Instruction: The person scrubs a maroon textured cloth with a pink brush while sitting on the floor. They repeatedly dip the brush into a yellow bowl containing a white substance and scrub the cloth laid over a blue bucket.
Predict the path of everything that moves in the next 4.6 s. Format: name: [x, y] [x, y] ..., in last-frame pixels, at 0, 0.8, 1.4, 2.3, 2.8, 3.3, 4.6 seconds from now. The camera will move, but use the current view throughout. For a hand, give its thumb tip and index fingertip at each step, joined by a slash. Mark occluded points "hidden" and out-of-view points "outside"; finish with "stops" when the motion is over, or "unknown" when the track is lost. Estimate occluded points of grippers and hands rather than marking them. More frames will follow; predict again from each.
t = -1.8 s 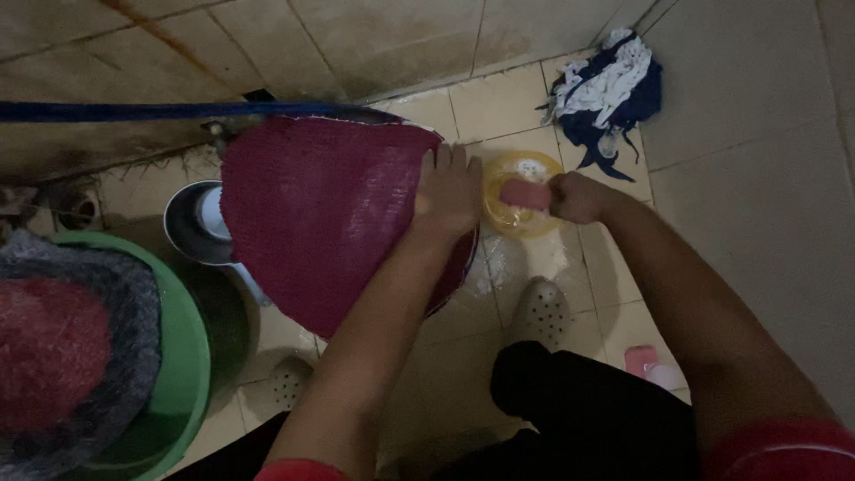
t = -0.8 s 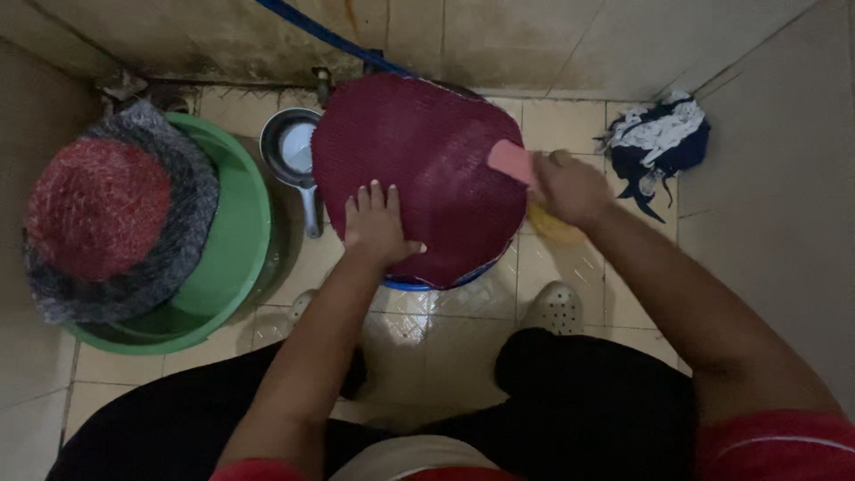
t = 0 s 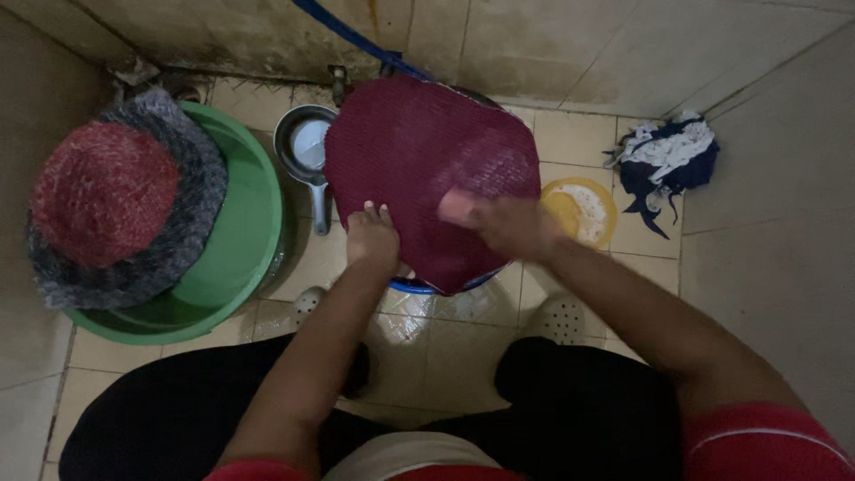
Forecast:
pink scrub brush: [461, 208] [522, 148] [527, 181] [442, 242] [438, 222] [466, 171] [419, 217]
left hand: [409, 278]/[381, 205] [407, 282]/[385, 222] [406, 284]/[380, 219] [408, 279]/[380, 204] [409, 279]/[380, 204] [410, 279]/[381, 205] [396, 254]/[359, 191]
right hand: [486, 228]/[486, 226] [521, 185]/[531, 155] [538, 211]/[537, 178] [467, 252]/[469, 241] [459, 243]/[455, 213] [477, 205]/[483, 180] [442, 236]/[445, 215]

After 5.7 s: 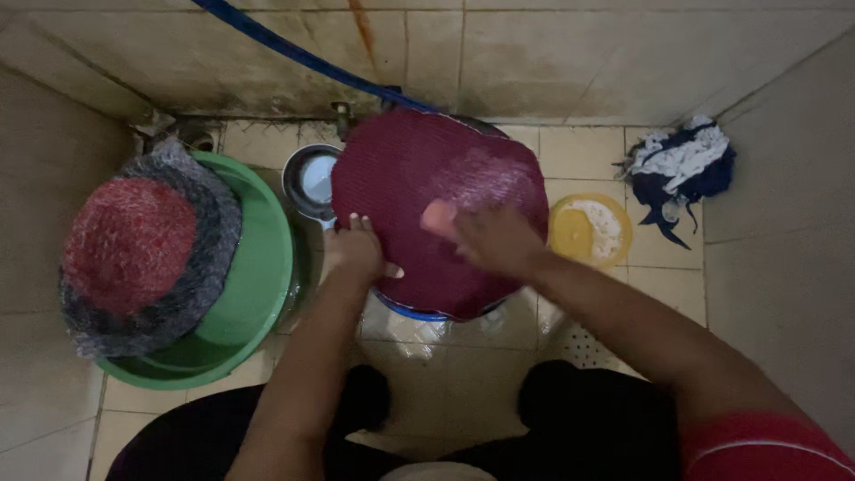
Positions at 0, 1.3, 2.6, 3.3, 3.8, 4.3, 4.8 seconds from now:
pink scrub brush: [444, 220] [589, 215] [567, 186] [533, 230] [531, 214] [523, 185] [485, 178]
left hand: [400, 276]/[360, 214] [474, 252]/[451, 205] [440, 269]/[398, 214] [489, 160]/[489, 131] [458, 158]/[448, 139] [448, 172]/[431, 147] [451, 225]/[426, 178]
right hand: [460, 252]/[462, 228] [598, 216]/[599, 219] [573, 206]/[578, 184] [550, 235]/[537, 230] [554, 232]/[543, 212] [530, 211]/[538, 189] [499, 209]/[504, 178]

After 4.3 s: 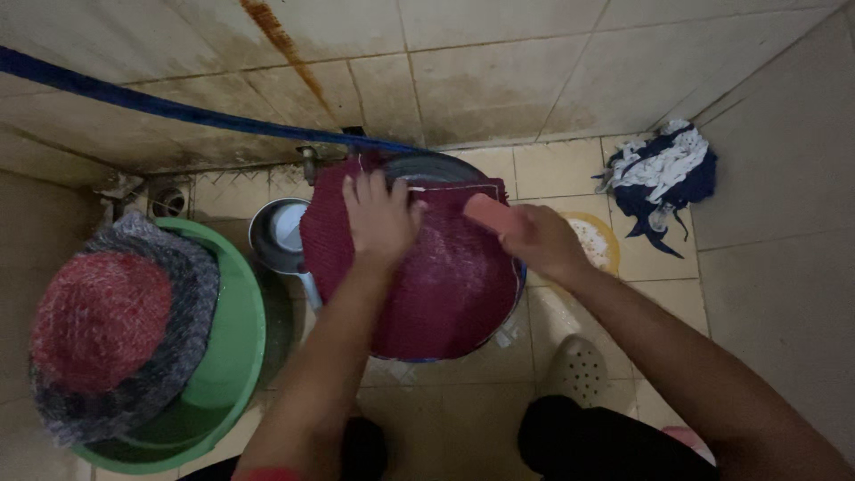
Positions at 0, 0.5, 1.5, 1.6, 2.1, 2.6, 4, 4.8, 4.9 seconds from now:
pink scrub brush: [493, 215] [453, 213] [439, 237] [464, 218] [563, 258] [579, 254] [511, 200] [512, 229] [515, 223]
left hand: [416, 209]/[396, 185] [425, 262]/[395, 216] [431, 271]/[391, 218] [431, 271]/[392, 218] [468, 275]/[452, 230] [448, 281]/[435, 240] [443, 286]/[428, 235] [423, 234]/[422, 227] [420, 216]/[418, 210]
right hand: [503, 242]/[509, 217] [470, 243]/[473, 211] [458, 263]/[463, 245] [481, 245]/[482, 239] [570, 257]/[575, 261] [571, 257]/[594, 256] [530, 224]/[530, 202] [539, 253]/[524, 223] [535, 248]/[528, 210]

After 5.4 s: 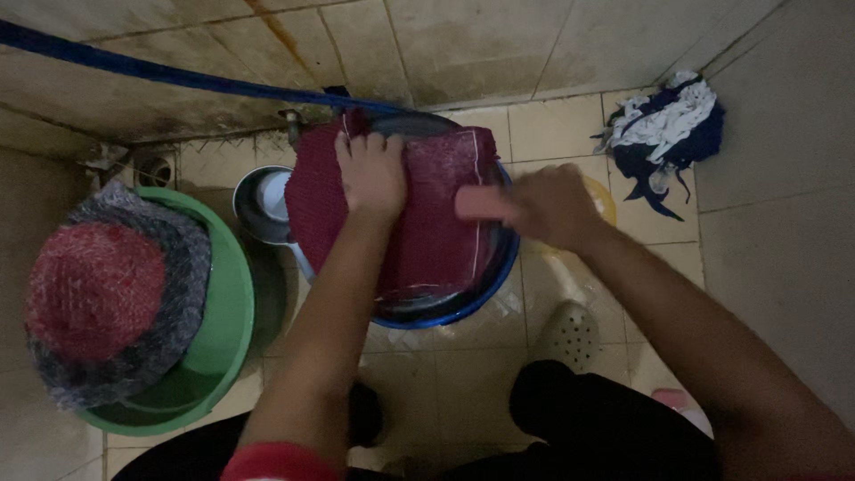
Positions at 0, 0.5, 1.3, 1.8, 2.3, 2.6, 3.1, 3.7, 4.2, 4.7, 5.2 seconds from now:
pink scrub brush: [482, 203] [491, 176] [426, 234] [435, 240] [454, 245] [466, 183] [447, 188] [411, 212] [436, 186] [460, 184] [464, 204]
maroon textured cloth: [394, 211] [385, 206] [386, 199] [383, 198] [386, 198] [385, 200] [387, 199] stops
left hand: [396, 157]/[395, 143] [431, 282]/[415, 246] [435, 309]/[415, 257] [435, 318]/[416, 255] [434, 318]/[417, 255] [432, 318]/[417, 256] [386, 277]/[369, 245] [373, 271]/[333, 236] stops
right hand: [508, 225]/[508, 207] [503, 201]/[514, 173] [450, 246]/[443, 230] [453, 263]/[445, 238] [479, 267]/[469, 240] [484, 217]/[489, 192] [462, 211]/[460, 198] [429, 238]/[425, 221] [447, 205]/[460, 207] [481, 200]/[465, 182] [483, 213]/[487, 212]

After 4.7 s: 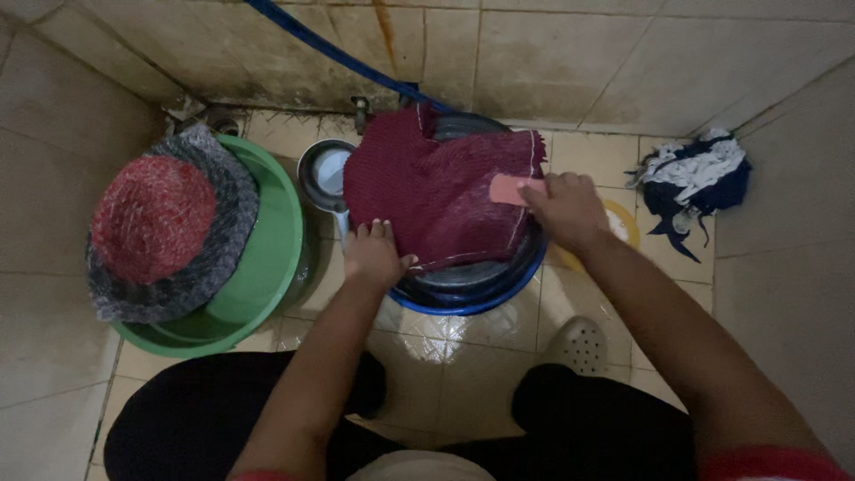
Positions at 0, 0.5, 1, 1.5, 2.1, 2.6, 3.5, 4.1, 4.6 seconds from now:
pink scrub brush: [514, 190] [515, 209] [473, 224] [446, 251] [445, 245] [446, 240] [517, 177] [517, 184] [473, 216]
right hand: [531, 207]/[519, 189] [531, 219]/[533, 220] [502, 234]/[487, 229] [462, 253]/[470, 247] [460, 245]/[481, 256] [465, 256]/[456, 250] [525, 197]/[527, 191] [522, 212]/[525, 199] [492, 230]/[495, 227]

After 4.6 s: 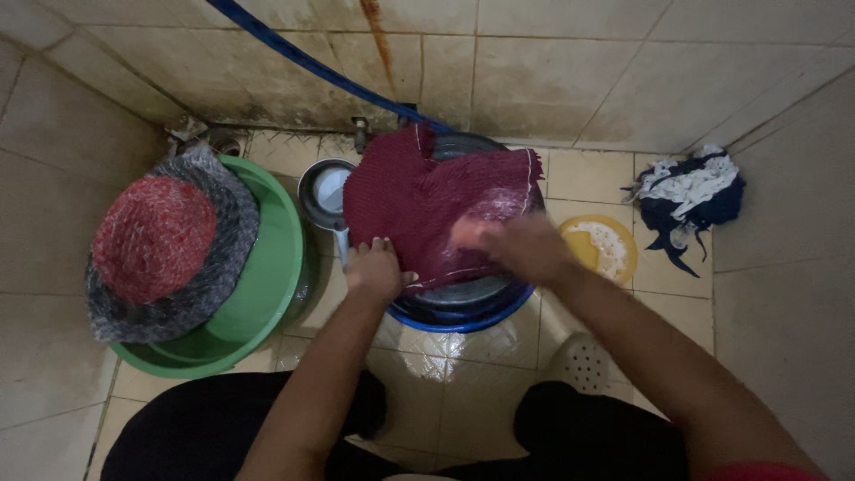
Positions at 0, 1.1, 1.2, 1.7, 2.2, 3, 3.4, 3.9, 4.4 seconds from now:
pink scrub brush: [472, 234] [445, 274] [469, 243] [488, 260] [466, 267] [531, 209] [472, 266] [461, 277] [467, 254]
right hand: [490, 247]/[494, 244] [465, 273]/[473, 277] [487, 256]/[484, 253] [506, 278]/[496, 263] [489, 286]/[471, 265] [544, 236]/[541, 213] [496, 276]/[495, 273] [477, 274]/[482, 276] [482, 258]/[488, 257]

